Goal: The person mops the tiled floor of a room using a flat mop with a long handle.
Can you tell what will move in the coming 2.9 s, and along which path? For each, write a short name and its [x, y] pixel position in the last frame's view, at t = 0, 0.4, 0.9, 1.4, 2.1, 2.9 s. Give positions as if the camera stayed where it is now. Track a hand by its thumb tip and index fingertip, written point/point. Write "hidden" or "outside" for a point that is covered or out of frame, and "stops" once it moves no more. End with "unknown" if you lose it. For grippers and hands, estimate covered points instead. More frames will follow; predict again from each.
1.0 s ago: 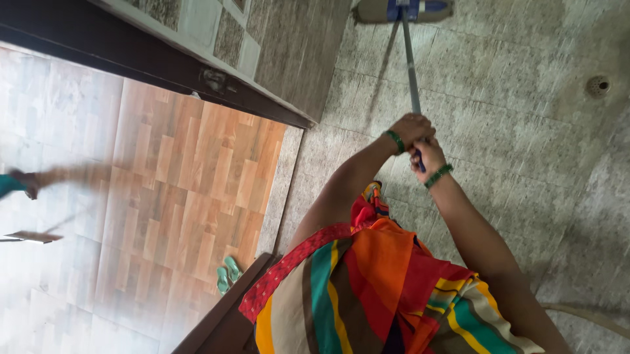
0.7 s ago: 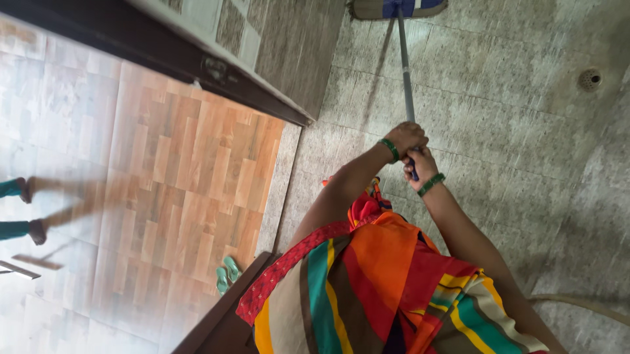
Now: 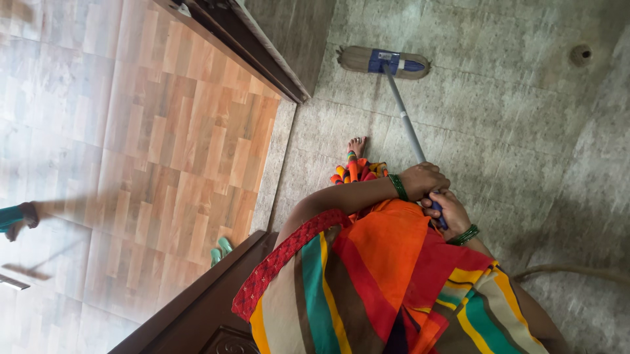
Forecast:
flat mop with blue head and long gray handle: [403, 113] [398, 52] [396, 8] [397, 105] [405, 49] [413, 63]
left hand: [434, 197]/[440, 189] [415, 144]/[422, 137] [407, 96]/[411, 94] [421, 197]/[427, 189] [408, 139]/[419, 129] [417, 157]/[426, 148]
right hand: [433, 192]/[434, 193] [412, 138]/[416, 137] [402, 98]/[407, 98] [421, 191]/[423, 192] [407, 131]/[410, 132] [423, 152]/[424, 148]

